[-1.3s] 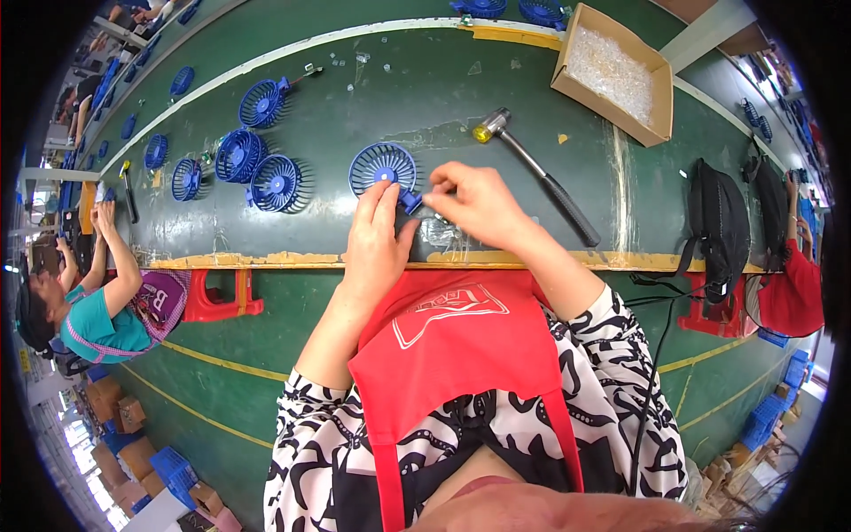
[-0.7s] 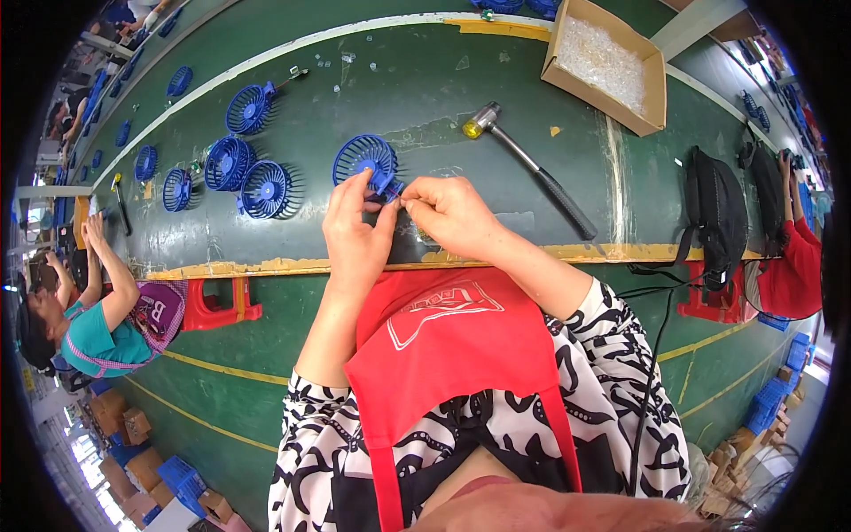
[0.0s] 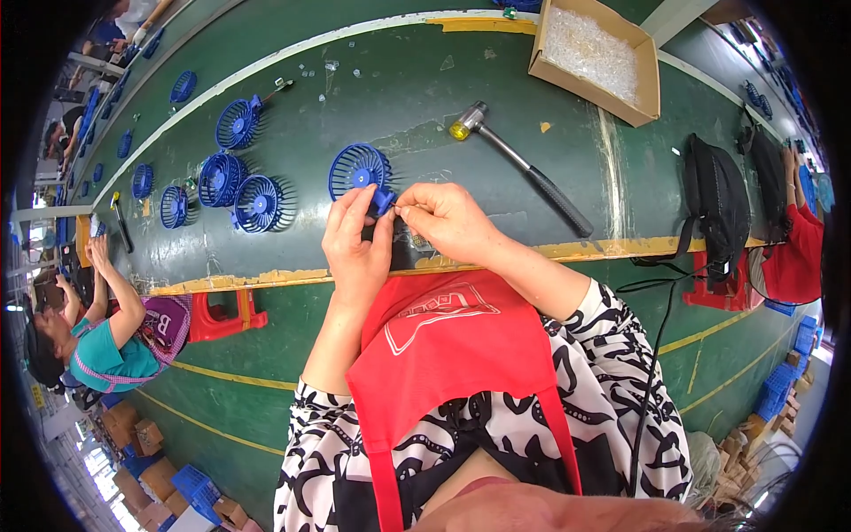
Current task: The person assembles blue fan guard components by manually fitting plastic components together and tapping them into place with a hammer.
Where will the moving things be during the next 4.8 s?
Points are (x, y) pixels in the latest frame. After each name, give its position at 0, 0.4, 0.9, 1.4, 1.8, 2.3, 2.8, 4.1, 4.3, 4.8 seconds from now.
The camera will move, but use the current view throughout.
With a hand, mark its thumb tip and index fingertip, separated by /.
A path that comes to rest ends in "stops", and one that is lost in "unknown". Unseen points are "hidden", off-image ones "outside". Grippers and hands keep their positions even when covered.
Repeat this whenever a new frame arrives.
blue fan guard: (360, 177) (367, 182) (406, 240) (421, 244) (405, 200) (399, 197) (399, 199) (409, 212) (409, 210) (422, 225)
hammer with black grip and yellow tip: (521, 165) (521, 165) (521, 165) (521, 165) (517, 158) (473, 185) (479, 183) (522, 162) stops
left hand: (388, 214)/(373, 185) (385, 213)/(377, 191) (388, 203)/(393, 199) (405, 194)/(415, 201) (408, 156)/(396, 156) (429, 215)/(362, 165) (429, 213)/(366, 166) (434, 232)/(384, 176) (435, 233)/(388, 176) (410, 195)/(407, 177)
right hand: (404, 212)/(398, 215) (403, 215)/(400, 217) (422, 208)/(418, 201) (433, 204)/(434, 200) (510, 163)/(518, 154) (456, 190)/(453, 170) (472, 185)/(458, 160) (433, 179)/(433, 175) (431, 177)/(430, 176) (425, 187)/(420, 188)

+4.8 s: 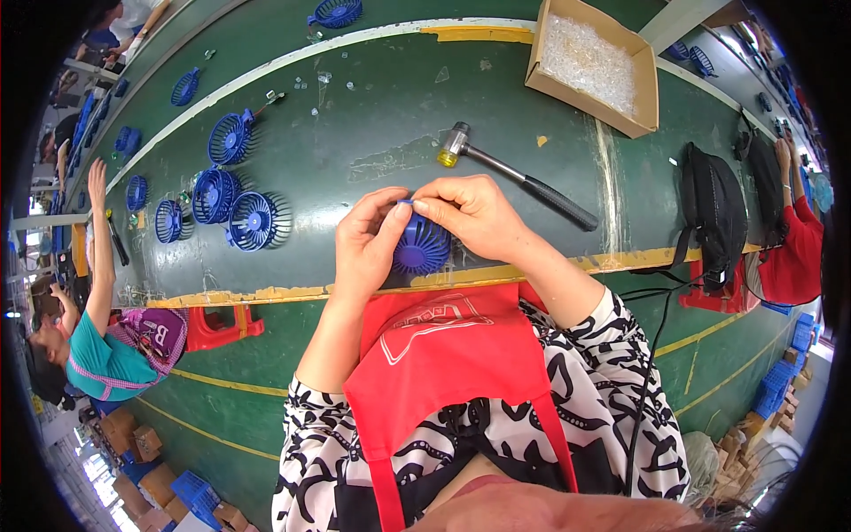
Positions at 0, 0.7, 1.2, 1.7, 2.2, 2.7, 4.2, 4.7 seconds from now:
blue fan guard: (418, 243) (410, 249) (423, 240) (414, 224) (412, 224) (415, 225) (445, 219) (436, 220)
left hand: (405, 213)/(402, 194) (400, 195)/(410, 203) (418, 186)/(426, 197) (335, 86)/(331, 81) (342, 58)/(340, 59) (356, 76)/(356, 75) (411, 187)/(414, 174) (419, 178)/(424, 179)
right hand: (420, 205)/(415, 205) (426, 207)/(429, 207) (428, 197)/(432, 197) (429, 190)/(431, 193) (428, 197)/(428, 194) (429, 196)/(424, 193) (438, 173)/(434, 182) (435, 174)/(430, 181)

